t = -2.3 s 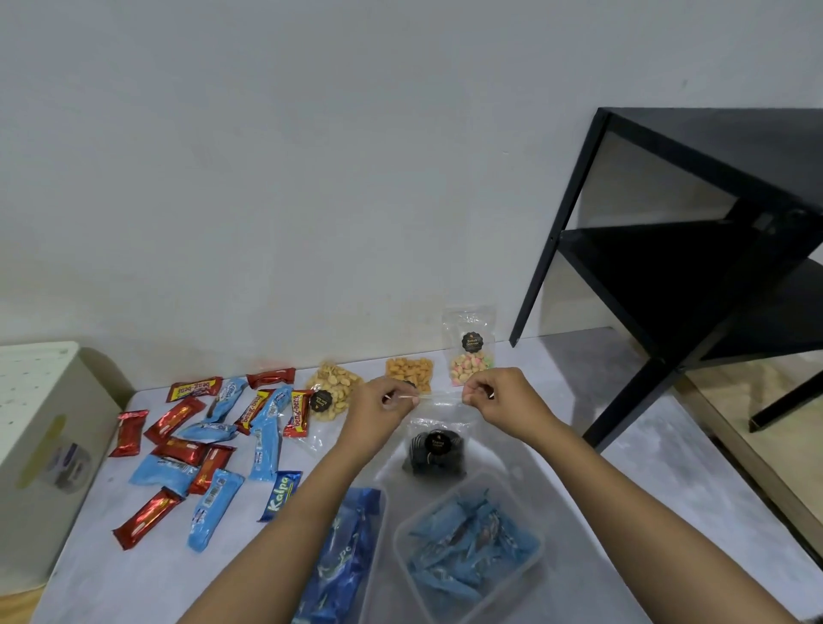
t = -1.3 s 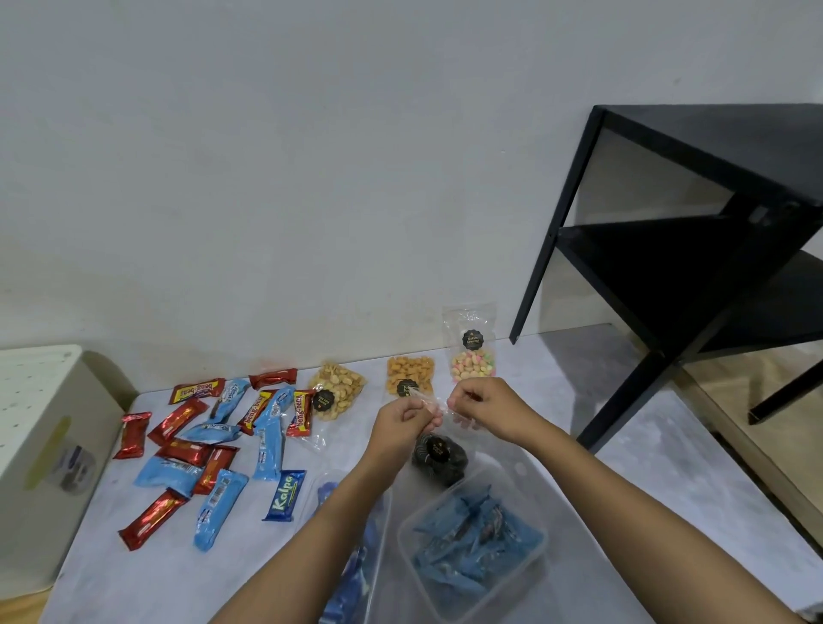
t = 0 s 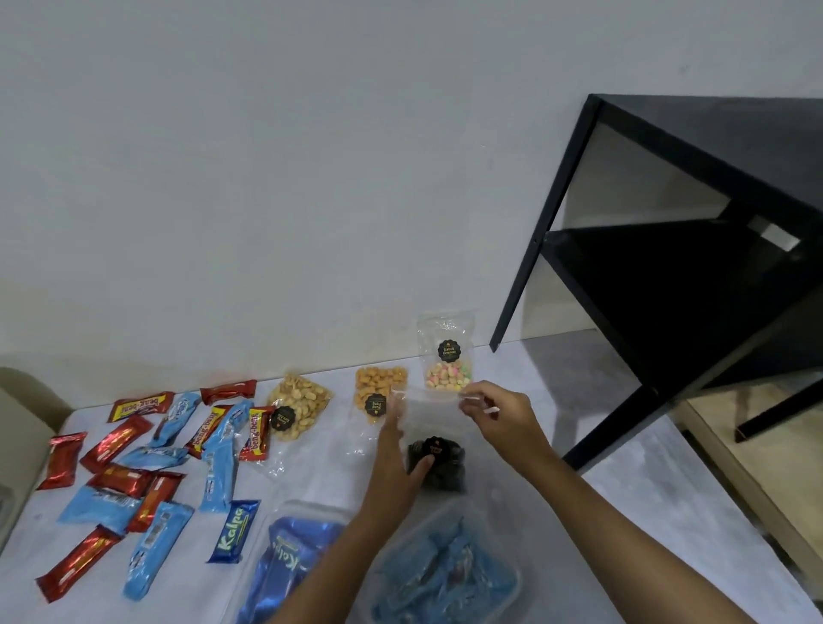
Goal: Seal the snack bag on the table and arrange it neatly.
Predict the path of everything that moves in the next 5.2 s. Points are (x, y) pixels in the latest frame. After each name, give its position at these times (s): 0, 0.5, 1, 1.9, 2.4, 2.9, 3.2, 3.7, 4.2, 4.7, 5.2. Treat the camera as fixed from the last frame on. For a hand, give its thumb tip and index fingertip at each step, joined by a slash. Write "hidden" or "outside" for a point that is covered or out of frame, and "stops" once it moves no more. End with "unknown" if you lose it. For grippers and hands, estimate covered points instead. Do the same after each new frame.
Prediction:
clear zip bag of dark snacks: (435, 448) (457, 384) (456, 374) (449, 387) stops
clear zip bag of orange snacks: (378, 400) (378, 400) (378, 400) (378, 400) (372, 402) (378, 418) (397, 438) (372, 449) (375, 464) stops
left hand: (432, 451)/(402, 399) (446, 401)/(426, 360) (444, 391)/(419, 356) (365, 444)/(344, 412) (367, 446)/(349, 413) (368, 426)/(361, 380) (376, 434)/(383, 434) (340, 423)/(344, 410) (342, 430)/(349, 427) stops
right hand: (466, 404)/(460, 397) (483, 342)/(482, 335) (482, 330)/(485, 318) (393, 441)/(394, 409) (402, 436)/(398, 412) (401, 398)/(386, 399) (395, 409)/(378, 393) (414, 419)/(409, 416) (413, 430)/(415, 431) (419, 434)/(417, 442) (403, 436)/(405, 439)

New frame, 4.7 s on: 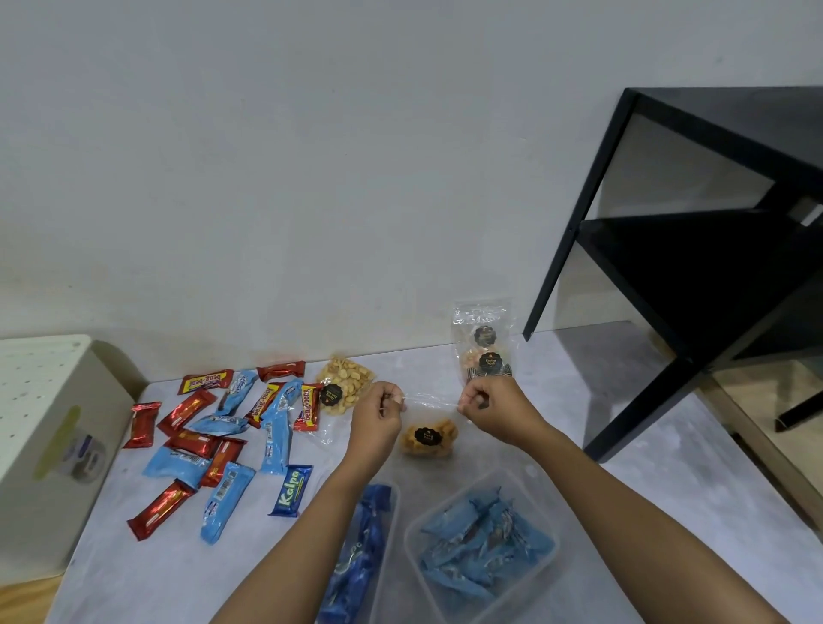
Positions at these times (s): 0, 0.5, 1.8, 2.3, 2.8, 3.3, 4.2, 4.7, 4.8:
clear zip bag of orange snacks: (430, 431) (424, 432) (430, 437) (435, 443) (427, 440) (420, 442) (418, 442) (424, 450) (423, 453)
left hand: (392, 398)/(403, 398) (390, 397)/(399, 396) (403, 399)/(411, 403) (409, 402)/(420, 405) (405, 397)/(409, 400) (394, 403)/(396, 403) (392, 399)/(375, 400) (420, 421)/(424, 424) (420, 425)/(425, 429)
right hand: (462, 406)/(461, 412) (447, 408)/(449, 410) (432, 401)/(434, 408) (425, 401)/(433, 411) (448, 405)/(438, 404) (468, 403)/(450, 408) (451, 405)/(445, 414) (425, 430)/(435, 430) (429, 421)/(432, 432)

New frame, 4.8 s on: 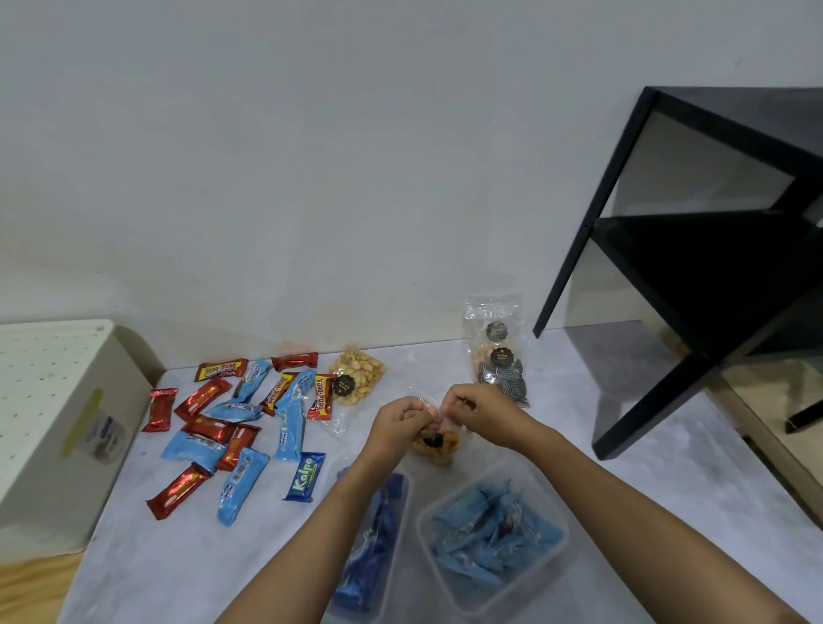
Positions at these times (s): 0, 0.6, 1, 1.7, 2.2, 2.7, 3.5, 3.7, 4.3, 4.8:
clear zip bag of orange snacks: (436, 440) (437, 432) (437, 404) (432, 346) (420, 365) (427, 341) stops
clear zip bag of pale yellow snacks: (351, 380) (351, 380) (351, 380) (351, 380) (351, 380) (337, 392) (380, 390) (389, 399) (402, 412) (410, 431)
red and yellow snack bar: (321, 396) (321, 396) (321, 396) (321, 396) (321, 396) (271, 391) (287, 402) stops
yellow and brown snack bar: (278, 392) (278, 392) (278, 392) (278, 392) (278, 392) (265, 381) stops
light blue snack packet: (298, 389) (298, 389) (298, 389) (298, 389) (298, 389) (291, 372) (288, 378) stops
light blue snack packet: (291, 431) (291, 431) (291, 431) (291, 431) (291, 431) (259, 427) (273, 440) stops
left hand: (433, 413)/(438, 417) (432, 403)/(440, 410) (441, 401)/(409, 354) (430, 361)/(400, 321) (378, 404)/(367, 377) (309, 411)/(286, 388) (349, 370)/(351, 365) (376, 369)/(379, 362) (377, 384)/(382, 381) (384, 395)/(390, 397)
right hand: (443, 409)/(445, 420) (448, 394)/(446, 407) (464, 364)/(446, 362) (441, 305)/(442, 299) (405, 334)/(399, 328) (330, 393)/(318, 370) (390, 376)/(396, 379) (422, 375)/(420, 373) (440, 395)/(433, 396) (444, 407)/(449, 415)

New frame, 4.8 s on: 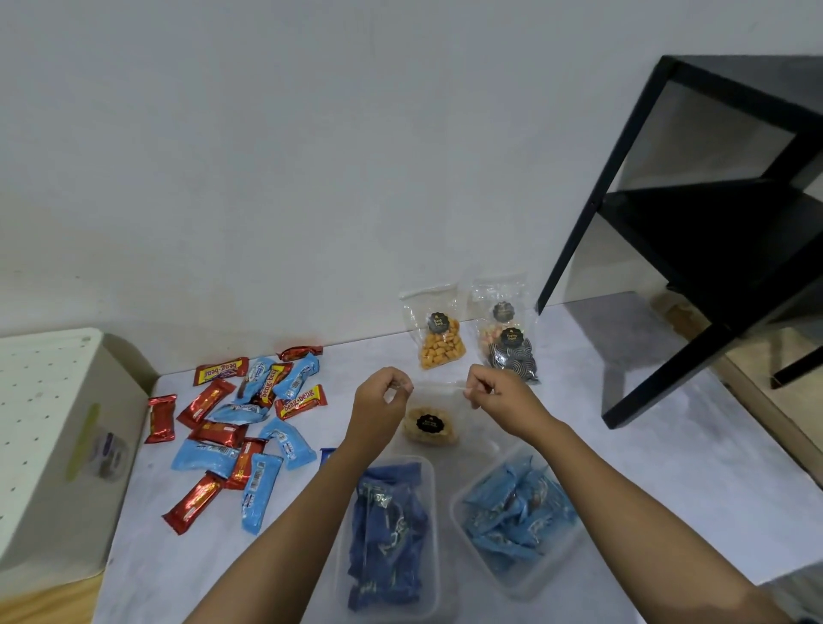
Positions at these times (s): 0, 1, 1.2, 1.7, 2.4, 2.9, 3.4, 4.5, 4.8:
left hand: (404, 385)/(411, 388) (410, 381)/(417, 385) (411, 382)/(417, 387) (413, 382)/(422, 385) (406, 380)/(414, 383) (405, 380)/(413, 383) (409, 374)/(415, 374) (423, 377)/(412, 361) (437, 381)/(429, 397)
right hand: (466, 393)/(474, 401) (451, 384)/(454, 392) (449, 391)/(451, 397) (434, 387)/(435, 392) (441, 385)/(434, 383) (459, 381)/(449, 381) (473, 382)/(463, 380) (455, 387)/(458, 388) (454, 395)/(455, 391)

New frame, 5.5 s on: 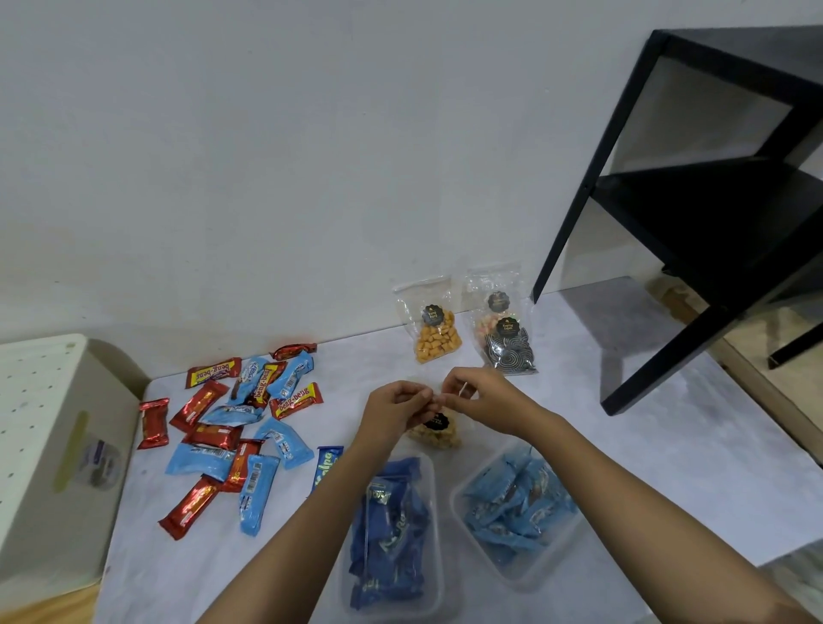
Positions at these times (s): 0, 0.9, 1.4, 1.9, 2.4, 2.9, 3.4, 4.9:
clear zip bag of pale yellow snacks: (436, 426) (442, 419) (443, 415) (456, 407) (455, 412) (453, 413) (454, 413) (459, 409)
left hand: (427, 394)/(434, 394) (432, 395)/(436, 395) (436, 376)/(444, 377) (438, 370)/(441, 374) (431, 374)/(441, 380) (425, 375)/(437, 376) (430, 375)/(438, 375) (438, 370)/(439, 366)
right hand: (437, 398)/(445, 401) (459, 379)/(456, 386) (456, 397)/(455, 381) (466, 379)/(468, 377) (460, 382)/(463, 384) (451, 376)/(454, 379) (463, 379)/(459, 377) (494, 368)/(480, 369)

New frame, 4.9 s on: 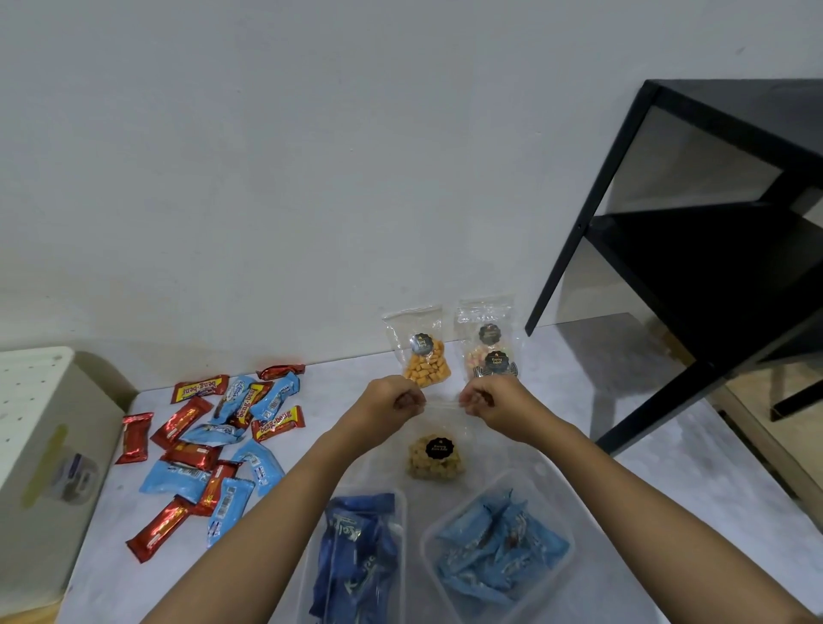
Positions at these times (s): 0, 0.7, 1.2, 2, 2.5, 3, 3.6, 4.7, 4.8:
clear zip bag of pale yellow snacks: (436, 446) (440, 449) (440, 440) (433, 447) (432, 447) (432, 444) (433, 444) (431, 378) (433, 374)
left hand: (417, 405)/(420, 400) (415, 402)/(419, 405) (433, 403)/(418, 421) (431, 414)/(442, 422) (432, 414)/(441, 419) (433, 410)/(442, 415) (434, 411)/(443, 416) (431, 406)/(399, 348) (435, 397)/(399, 348)
right hand: (475, 405)/(461, 406) (491, 409)/(479, 420) (482, 409)/(477, 416) (444, 411)/(443, 416) (447, 406)/(448, 418) (450, 404)/(444, 411) (447, 402)/(448, 410) (449, 337)/(444, 334) (449, 330)/(444, 327)

